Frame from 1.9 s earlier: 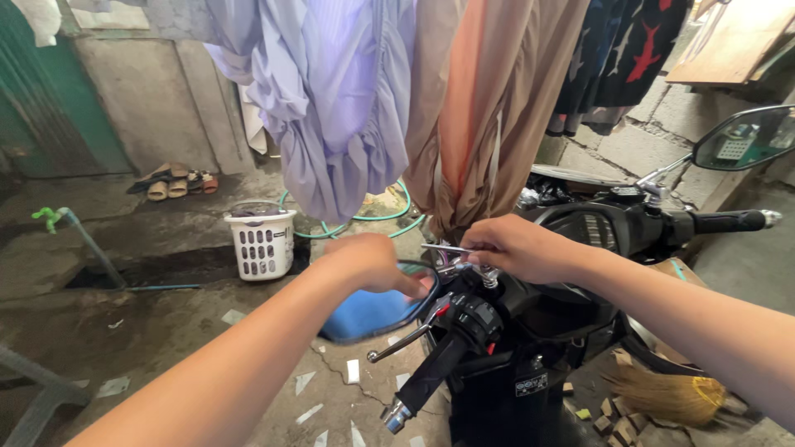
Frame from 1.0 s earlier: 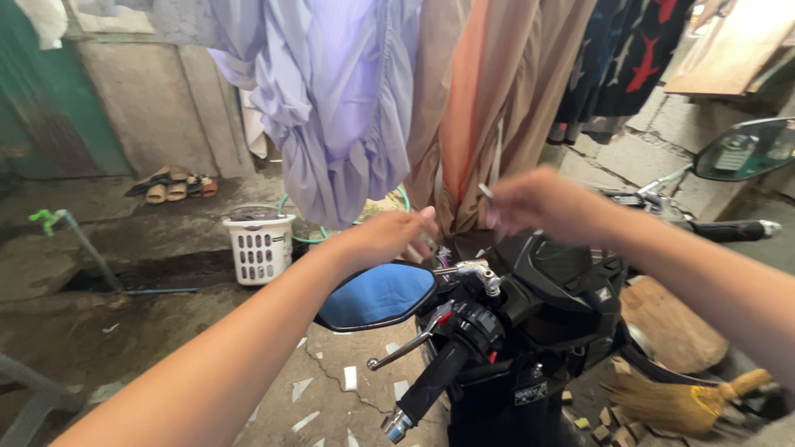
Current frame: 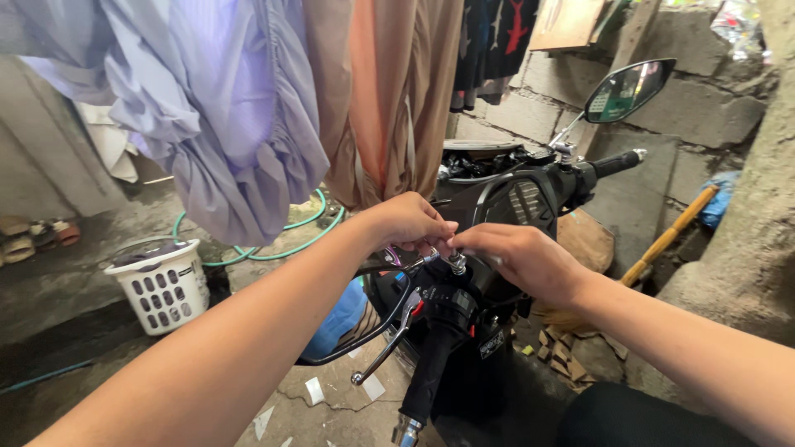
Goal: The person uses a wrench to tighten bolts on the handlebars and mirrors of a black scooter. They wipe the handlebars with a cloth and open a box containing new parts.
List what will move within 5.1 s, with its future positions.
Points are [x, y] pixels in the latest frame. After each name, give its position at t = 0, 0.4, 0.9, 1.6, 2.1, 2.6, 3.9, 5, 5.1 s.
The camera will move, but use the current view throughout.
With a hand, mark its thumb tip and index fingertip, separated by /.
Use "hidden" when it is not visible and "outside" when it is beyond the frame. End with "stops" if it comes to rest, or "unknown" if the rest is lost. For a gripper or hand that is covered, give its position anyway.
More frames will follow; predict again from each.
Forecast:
black side mirror with chrome stem: [352, 319] [359, 323] [360, 330] [354, 323] [349, 335] [381, 343] [361, 340] [349, 272] [348, 270]
silver Allen wrench: [486, 261] [483, 288] [481, 288] [445, 280] hidden hidden [457, 224] [427, 244] [416, 244]
left hand: [455, 228]/[449, 241] [468, 244]/[451, 249] [476, 226]/[459, 246] [455, 250]/[441, 263] [460, 259]/[444, 250] [451, 283]/[462, 271] [449, 279]/[450, 292] [378, 272]/[425, 268] [376, 270]/[423, 258]
right hand: [480, 262]/[453, 245] [464, 279]/[453, 254] [473, 278]/[466, 257] [467, 276]/[459, 266] [439, 265]/[427, 279] [442, 278]/[443, 275] [452, 237]/[451, 214] [422, 248]/[429, 244] [422, 249]/[431, 247]

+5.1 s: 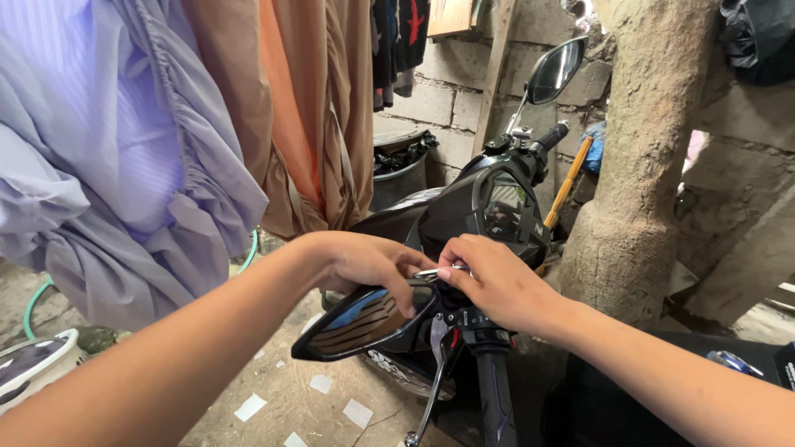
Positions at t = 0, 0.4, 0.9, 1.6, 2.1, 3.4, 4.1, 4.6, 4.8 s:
black side mirror with chrome stem: [364, 322] [363, 303] [370, 291] [379, 292] [374, 290] [365, 290] [361, 311] [361, 317] [348, 324]
silver Allen wrench: [435, 272] [432, 263] [430, 260] [433, 262] hidden [494, 256] [483, 238] [476, 220] [470, 217]
left hand: [407, 314]/[438, 283] [401, 299]/[414, 269] [408, 285]/[412, 261] [408, 288]/[403, 261] [408, 287]/[403, 262] [495, 267]/[483, 273] [485, 268]/[483, 265] [485, 262]/[478, 271] [444, 294]/[437, 267]
right hand: [445, 276]/[450, 271] [444, 262]/[445, 264] [440, 262]/[447, 264] [442, 268]/[448, 263] [409, 163]/[406, 169] [477, 217]/[473, 230] [495, 214]/[472, 236] [465, 233]/[481, 241] [461, 231]/[476, 239]

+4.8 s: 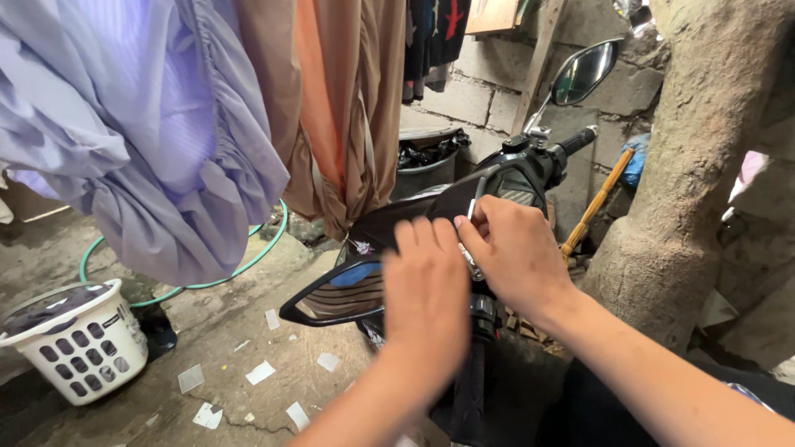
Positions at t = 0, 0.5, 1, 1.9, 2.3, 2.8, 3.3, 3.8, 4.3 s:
black side mirror with chrome stem: [349, 293] [345, 297] [346, 303] [344, 298] [345, 295] [348, 307] [365, 309] [391, 329] [391, 338]
silver Allen wrench: [473, 207] [467, 217] [461, 224] [483, 246] [482, 239] [478, 231] [476, 231] [472, 245] [479, 229]
left hand: [444, 280]/[439, 252] [418, 279]/[422, 277] [433, 260]/[429, 266] [433, 265]/[433, 260] [434, 263]/[432, 259] [424, 284]/[428, 283] [464, 259]/[476, 256] [487, 250]/[495, 258] [491, 250]/[492, 263]
right hand: [461, 219]/[477, 230] [458, 225]/[476, 229] [468, 221]/[452, 221] [475, 231]/[471, 229] [473, 237]/[477, 225] [467, 230]/[465, 204] [475, 246]/[476, 237] [458, 239]/[477, 237] [484, 217]/[471, 213]

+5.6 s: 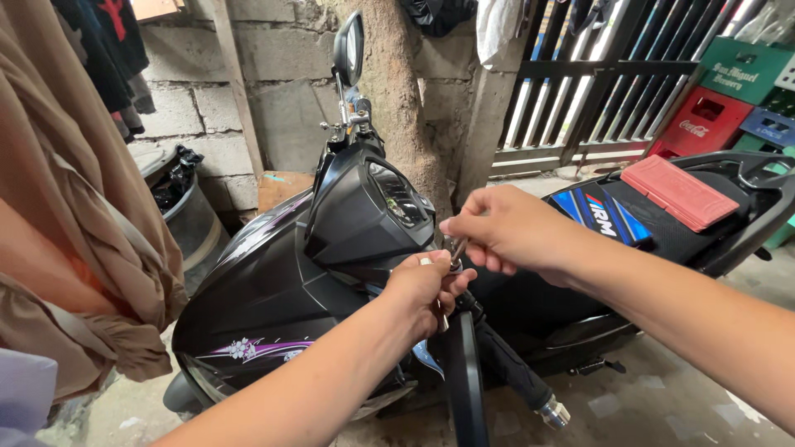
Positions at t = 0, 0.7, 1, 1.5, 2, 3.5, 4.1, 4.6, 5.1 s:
black side mirror with chrome stem: [465, 379] [472, 384] [483, 383] [477, 381] [479, 378] [482, 389] [488, 396] [489, 399] [497, 403]
silver Allen wrench: [458, 247] [472, 244] [467, 240] [464, 255] [464, 250] [459, 247] [470, 247] [478, 235] [473, 225]
right hand: [442, 219]/[468, 241] [515, 246]/[474, 239] [465, 219]/[511, 237] [469, 253]/[467, 236] [445, 236]/[479, 230] [461, 263]/[422, 230] [500, 248]/[467, 233] [464, 235]/[493, 245] [459, 235]/[470, 210]

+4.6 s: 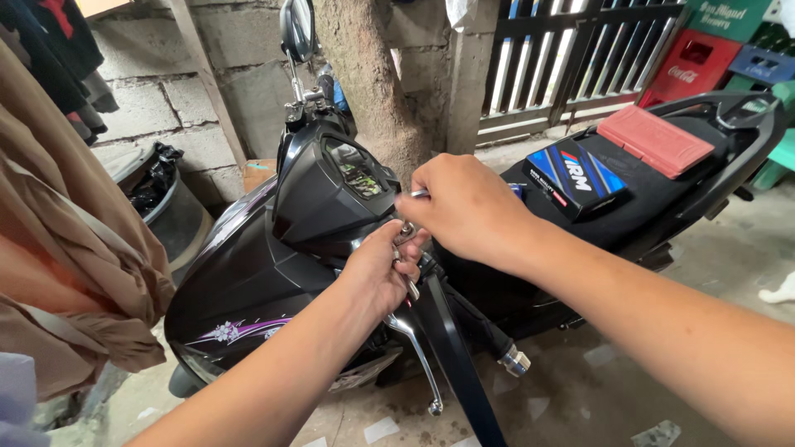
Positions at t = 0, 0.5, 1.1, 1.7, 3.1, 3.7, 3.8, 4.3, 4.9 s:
black side mirror with chrome stem: [452, 360] [458, 363] [450, 358] [445, 352] [458, 446] outside outside outside [644, 328]
silver Allen wrench: [416, 199] [411, 189] [410, 179] [405, 198] [490, 347] outside outside outside [630, 264]
left hand: [395, 222]/[407, 224] [396, 225]/[407, 233] [392, 221]/[401, 222] [400, 223]/[407, 233] [458, 279]/[470, 283] [650, 380]/[651, 385] [695, 385]/[688, 389] outside/[783, 359] [617, 221]/[619, 233]
right hand: [401, 199]/[433, 208] [397, 200]/[408, 174] [400, 191]/[433, 199] [380, 200]/[402, 223] [462, 350]/[454, 336] outside outside outside [621, 239]/[612, 242]

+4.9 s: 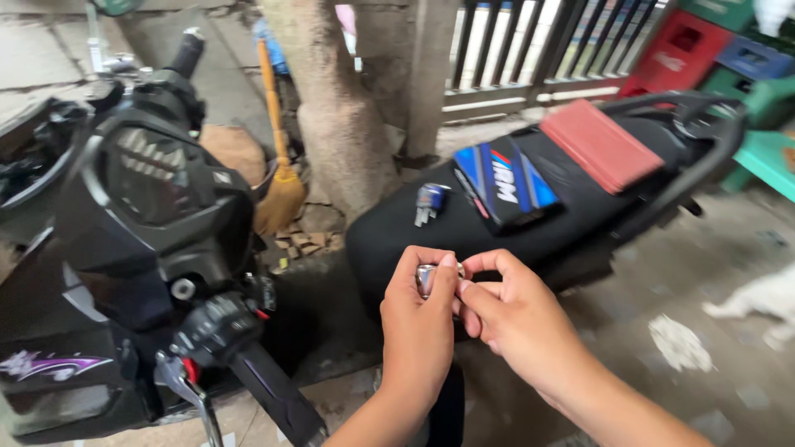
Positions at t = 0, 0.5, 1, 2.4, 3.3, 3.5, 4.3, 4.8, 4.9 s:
black side mirror with chrome stem: [448, 410] [353, 268] [376, 201] [377, 192] [384, 321] [403, 326] [420, 316] [362, 283] [349, 280]
silver Allen wrench: [459, 315] [379, 209] [401, 186] [366, 149] [368, 204] [393, 212] hidden hidden hidden
left hand: [449, 258]/[454, 273] [338, 165]/[345, 177] [347, 136]/[346, 144] [313, 126]/[320, 140] [260, 195]/[302, 204] [285, 201]/[325, 213] [323, 218]/[346, 222] [316, 238]/[361, 229] [306, 234]/[345, 235]
right hand: [456, 280]/[455, 279] [359, 186]/[365, 209] [359, 154]/[367, 168] [333, 129]/[339, 147] [306, 167]/[321, 200] [345, 177]/[350, 215] [427, 271]/[394, 316] [365, 253]/[355, 278] [347, 250]/[346, 272]

